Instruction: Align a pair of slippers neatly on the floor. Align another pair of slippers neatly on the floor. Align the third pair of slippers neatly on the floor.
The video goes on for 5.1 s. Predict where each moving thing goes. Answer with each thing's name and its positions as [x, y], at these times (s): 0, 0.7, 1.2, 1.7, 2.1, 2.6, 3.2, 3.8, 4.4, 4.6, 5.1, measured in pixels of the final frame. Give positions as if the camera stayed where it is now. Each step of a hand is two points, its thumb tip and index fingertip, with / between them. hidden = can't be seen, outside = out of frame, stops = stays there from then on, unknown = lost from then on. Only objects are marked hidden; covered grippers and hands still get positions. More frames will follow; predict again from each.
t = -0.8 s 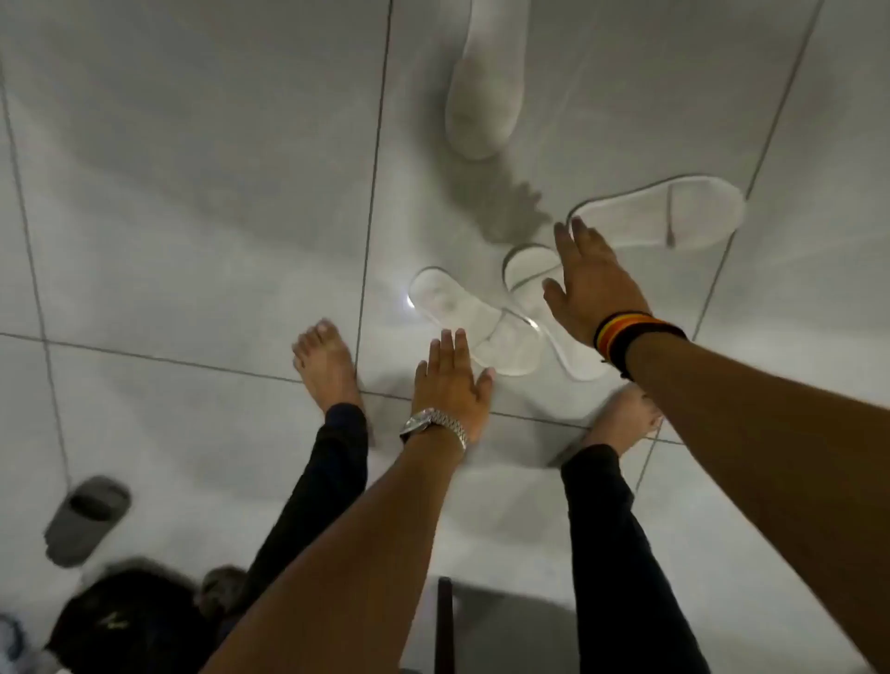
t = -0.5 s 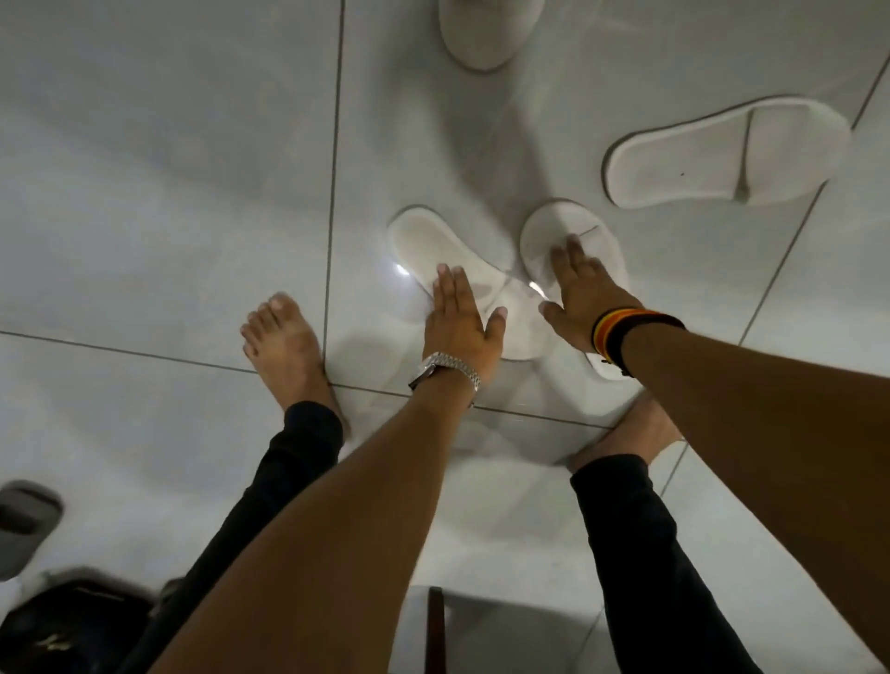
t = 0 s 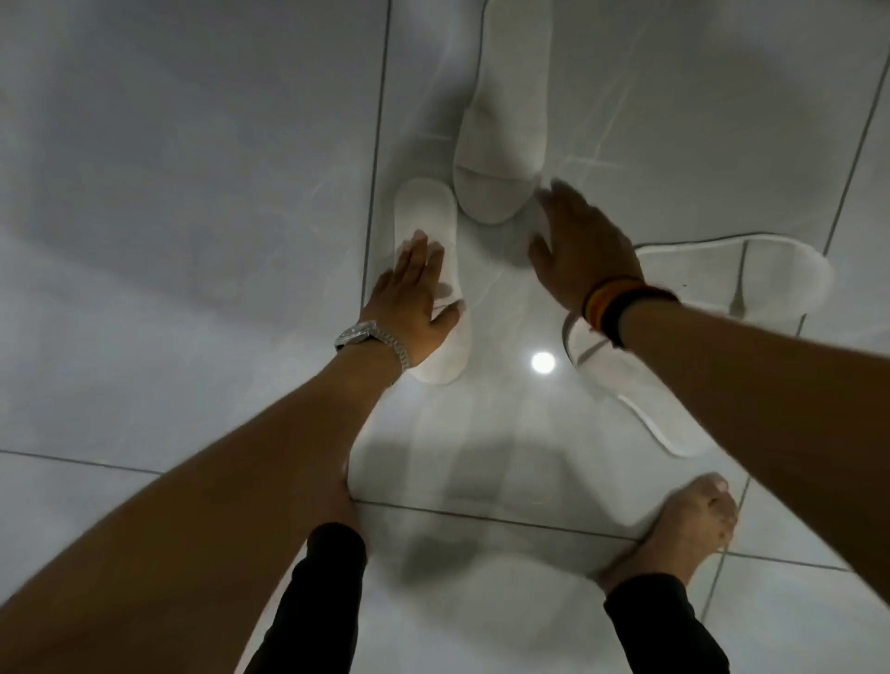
white slipper: [430, 278] [404, 233] [394, 230] stops
white slipper: [505, 108] [482, 234] [475, 227] stops
white slipper: [723, 278] [723, 278] [723, 278] [723, 278] [723, 278] [692, 261] [658, 241] [789, 290] [776, 308] [776, 309] [786, 264]
white slipper: [640, 382] [640, 382] [640, 382] [640, 382] [652, 382] [729, 313] [692, 305] [623, 287] [698, 251] stops
left hand: [460, 302]/[434, 243] [440, 286]/[418, 246] [549, 370]/[531, 319] [631, 409]/[625, 360] [645, 294]/[682, 250] [616, 369]/[636, 314] [675, 387]/[657, 337] [644, 294]/[635, 236] [666, 329]/[668, 274] [670, 336]/[680, 281] [685, 351]/[682, 298]
right hand: [533, 240]/[542, 192] [479, 329]/[478, 275] [624, 319]/[641, 260] [712, 320]/[731, 265] [661, 431]/[681, 381] [683, 357]/[717, 331] [732, 264]/[713, 210] [749, 381]/[748, 339] [739, 356]/[728, 335] [744, 366]/[763, 331] [754, 342]/[795, 290]

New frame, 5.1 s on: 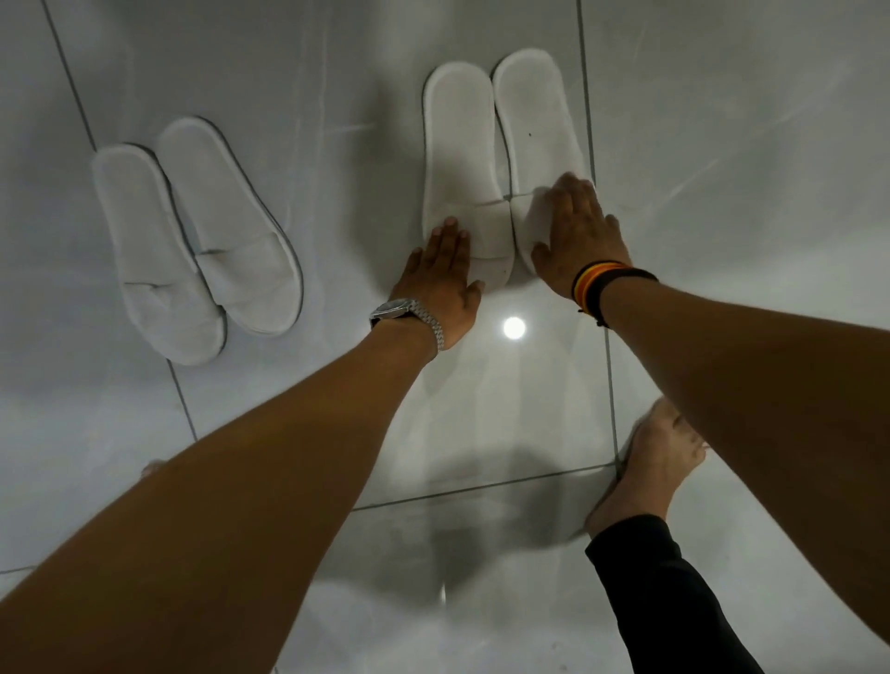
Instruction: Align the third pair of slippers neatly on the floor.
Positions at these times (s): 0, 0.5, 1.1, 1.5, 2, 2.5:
white slipper: [156, 254] [156, 254] outside outside outside outside
white slipper: [231, 227] [231, 227] [80, 249] [88, 260] stops
white slipper: [544, 160] [539, 189] [539, 189] [539, 189] [539, 189] [679, 154]
white slipper: [464, 174] [464, 182] [464, 182] [464, 182] [464, 182] [594, 179]
left hand: [473, 280]/[459, 228] [246, 312]/[201, 267] [59, 346]/[32, 311] [60, 347]/[30, 308] [375, 296]/[354, 245] [611, 274]/[585, 236]
right hand: [540, 248]/[562, 183] [334, 309]/[321, 243] [129, 353]/[118, 291] [154, 353]/[148, 299] [462, 273]/[473, 199] [662, 266]/[638, 209]

